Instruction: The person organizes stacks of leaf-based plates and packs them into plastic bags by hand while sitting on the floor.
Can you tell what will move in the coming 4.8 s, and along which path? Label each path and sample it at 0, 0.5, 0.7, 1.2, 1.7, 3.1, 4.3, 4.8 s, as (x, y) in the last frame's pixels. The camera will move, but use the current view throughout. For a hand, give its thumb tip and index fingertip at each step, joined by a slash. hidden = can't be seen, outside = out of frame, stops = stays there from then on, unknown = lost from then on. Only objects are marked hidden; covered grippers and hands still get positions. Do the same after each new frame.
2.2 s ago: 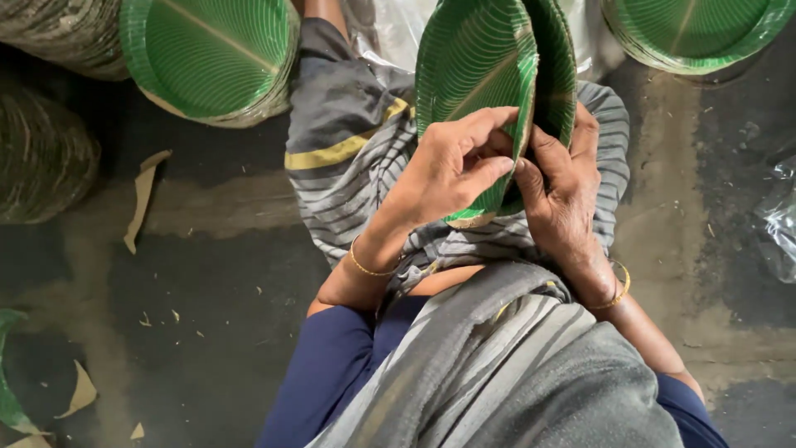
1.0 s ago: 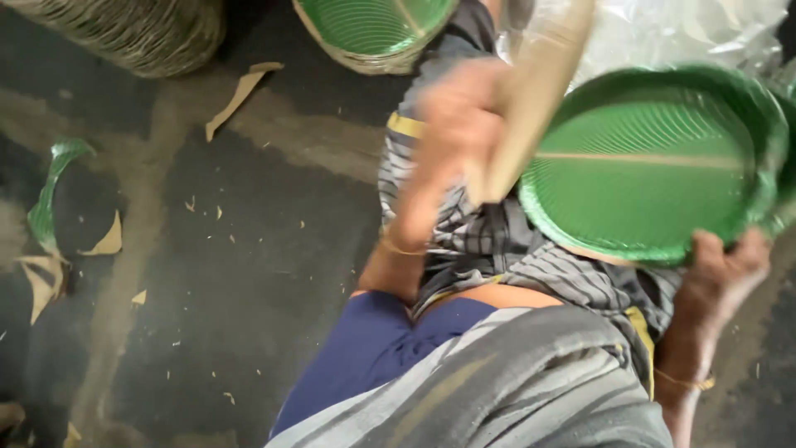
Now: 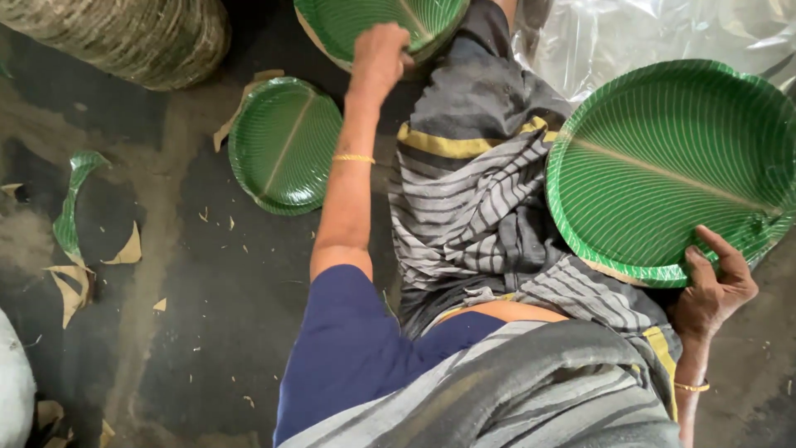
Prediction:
stack of green leaf plates: (674, 172) (676, 173) (676, 170) (679, 170) (670, 167) (674, 152) stops
small bunch of green leaf plates: (379, 17) (379, 19) (378, 20) (369, 11) (350, 6) (627, 139) (630, 132) (630, 128)
left hand: (401, 50)/(399, 44) (401, 48)/(415, 19) (409, 59)/(409, 36) (400, 38)/(408, 29) (376, 28)/(373, 5) (622, 204)/(647, 174) (623, 221)/(643, 183) (595, 206)/(623, 167)
right hand: (689, 255)/(700, 235) (692, 255)/(700, 236) (693, 253)/(700, 236) (694, 252)/(701, 235) (694, 248)/(700, 229) (659, 205)/(682, 163) (645, 202)/(674, 167) (621, 221)/(673, 172)

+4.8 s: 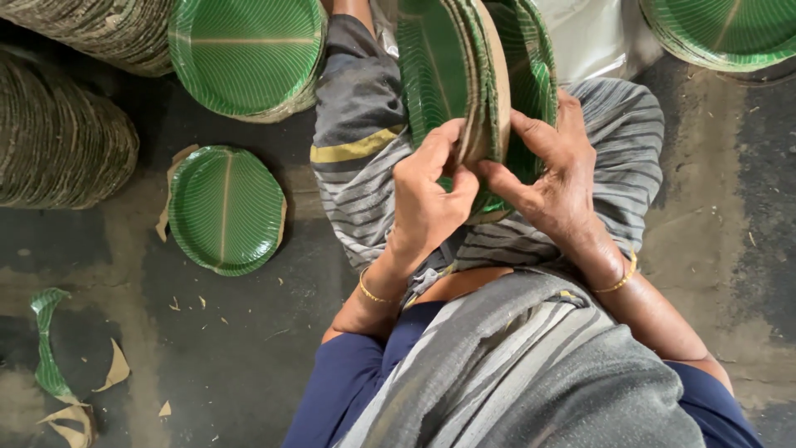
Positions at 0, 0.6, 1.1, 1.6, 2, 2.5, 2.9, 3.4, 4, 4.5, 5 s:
stack of green leaf plates: (491, 93) (490, 90) (491, 90) (491, 90) (494, 94) (486, 84) (515, 105) (657, 132) (638, 130) (666, 142) (662, 142)
small bunch of green leaf plates: (448, 85) (441, 77) (443, 77) (442, 76) (448, 81) (437, 73) (411, 85) (620, 49) (641, 129) hidden hidden
left hand: (456, 163)/(458, 120) (482, 169)/(472, 122) (482, 167)/(479, 126) (485, 167)/(479, 125) (476, 170)/(483, 139) (481, 167)/(470, 125) (410, 145)/(407, 78) (487, 132)/(504, 65) (560, 111)/(554, 96) (539, 82)/(537, 80) (452, 32)/(445, 22)
right hand: (486, 167)/(503, 107) (474, 190)/(501, 117) (475, 191)/(501, 119) (477, 185)/(501, 120) (482, 184)/(506, 130) (482, 180)/(494, 132) (547, 156)/(575, 92) (734, 162)/(791, 90) (692, 167)/(710, 142) (560, 143)/(607, 81) (558, 142)/(607, 83)

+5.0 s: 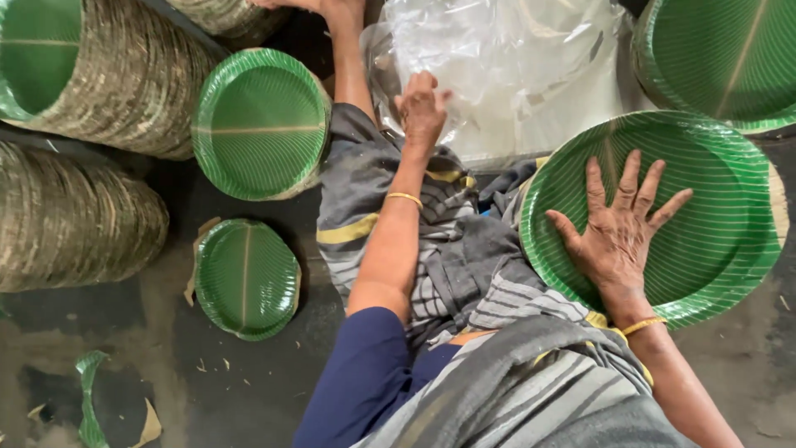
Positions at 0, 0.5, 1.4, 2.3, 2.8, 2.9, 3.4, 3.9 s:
stack of green leaf plates: (652, 218) (632, 207) stops
clear plastic bag: (491, 75) (477, 77) (486, 80) (523, 230) (567, 227) (564, 212) (518, 149) (521, 140)
left hand: (443, 100)/(436, 92) (432, 105)/(422, 97) (447, 31)/(450, 39) (420, 148)/(416, 146) (432, 160)/(422, 119) (417, 149)/(402, 119) (418, 179)/(404, 153) (556, 177)/(556, 141)
right hand: (546, 217)/(591, 159) (530, 212)/(574, 154) (533, 210)/(574, 159) (646, 240)/(633, 228) (709, 246)/(704, 233) (764, 253)/(720, 219) (716, 192)/(628, 189) (626, 194)/(620, 195)

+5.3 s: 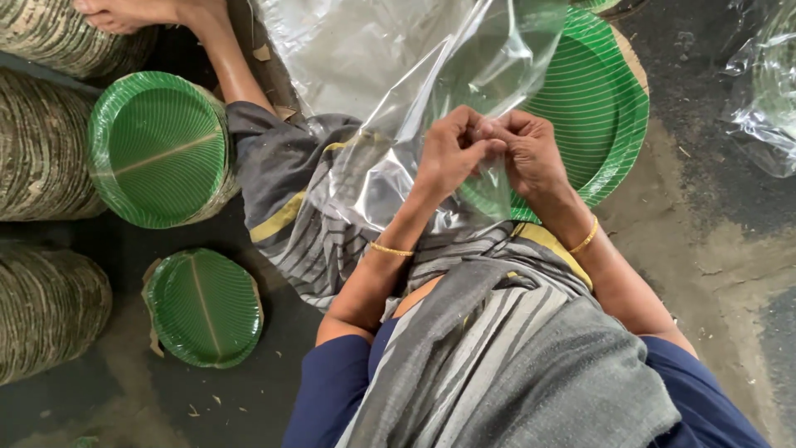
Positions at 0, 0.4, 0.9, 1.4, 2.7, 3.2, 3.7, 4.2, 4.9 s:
clear plastic bag: (442, 118) (415, 70) (412, 71) (438, 71) (453, 102) (492, 126) (530, 13) outside (544, 22)
left hand: (495, 141)/(480, 132) (260, 85)/(261, 89) (474, 111)/(463, 31) (499, 123)/(520, 75) (355, 68)/(360, 78) (419, 111)/(436, 96) (378, 62)/(377, 42) (401, 29)/outside (453, 95)/(436, 93)
right hand: (491, 128)/(492, 133) (569, 115)/(577, 126) (526, 138)/(533, 134) (525, 145)/(529, 143) (572, 134)/(580, 132) (547, 136)/(546, 136) (658, 37)/(693, 18) (608, 31)/(615, 24) (642, 50)/(632, 13)

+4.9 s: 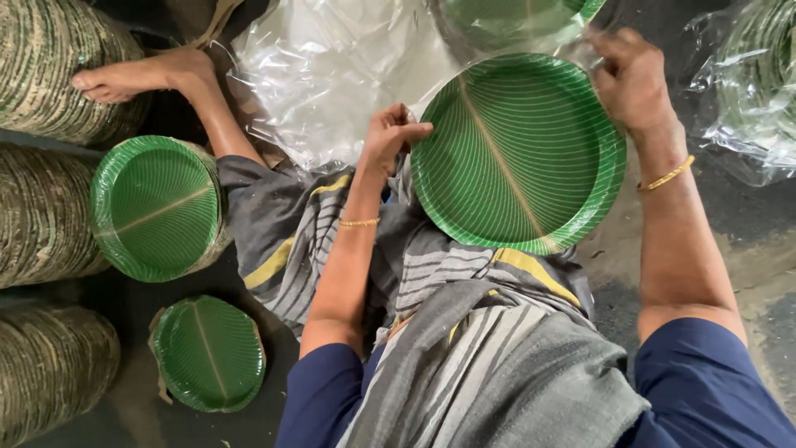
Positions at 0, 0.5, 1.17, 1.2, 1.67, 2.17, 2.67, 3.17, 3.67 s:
stack of green leaf plates: (519, 154) (543, 160) (614, 119) (609, 119) (575, 118) (694, 96) hidden hidden hidden
clear plastic bag: (504, 50) (536, 131) (581, 119) (574, 121) (540, 128) (701, 104) hidden hidden hidden
stack of green leaf plates: hidden hidden hidden hidden (142, 211) (142, 211) (171, 233) (193, 203) (402, 169)
left hand: (428, 123)/(412, 123) (449, 226)/(438, 223) (423, 88)/(420, 99) (421, 105)/(420, 113) (399, 212)/(397, 210) (298, 210)/(282, 211) (205, 260)/(208, 255) (172, 267)/(170, 265) (435, 226)/(434, 201)
right hand: (598, 67)/(582, 35) (636, 119)/(639, 125) (768, 144)/(774, 147) (744, 160)/(751, 159) (623, 170)/(622, 164) (751, 137)/(734, 128) (450, 203)/(445, 191) (410, 221)/(395, 188) (435, 189)/(430, 137)

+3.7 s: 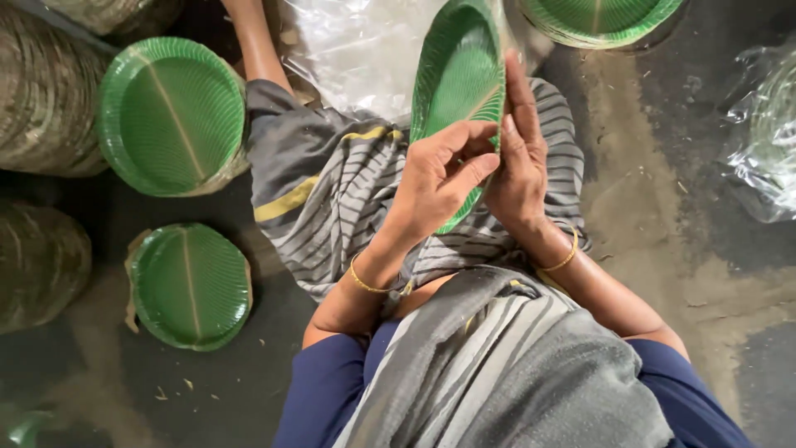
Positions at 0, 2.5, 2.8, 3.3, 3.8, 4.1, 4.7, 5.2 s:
green leaf plate with ragged rim: (189, 286) (105, 307) (281, 134) (563, 140) hidden hidden hidden hidden
stack of green leaf plates: (460, 106) (487, 151) (496, 126) (557, 144) (666, 174) (660, 175) (668, 156) (549, 121)
small bunch of green leaf plates: (601, 10) (601, 10) (601, 10) (601, 10) outside outside outside (550, 111)
left hand: (495, 159)/(500, 133) (149, 323)/(129, 317) (340, 204)/(343, 191) (523, 251)/(525, 236) (563, 48)/(570, 34) (561, 47)/(561, 38) outside (534, 246)/(539, 238)
right hand: (507, 119)/(514, 66) (552, 179)/(548, 115) (560, 160)/(580, 115) (616, 192)/(706, 153) (654, 242)/(674, 225) (653, 236)/(669, 224) (669, 227)/(684, 211) (624, 162)/(624, 144)

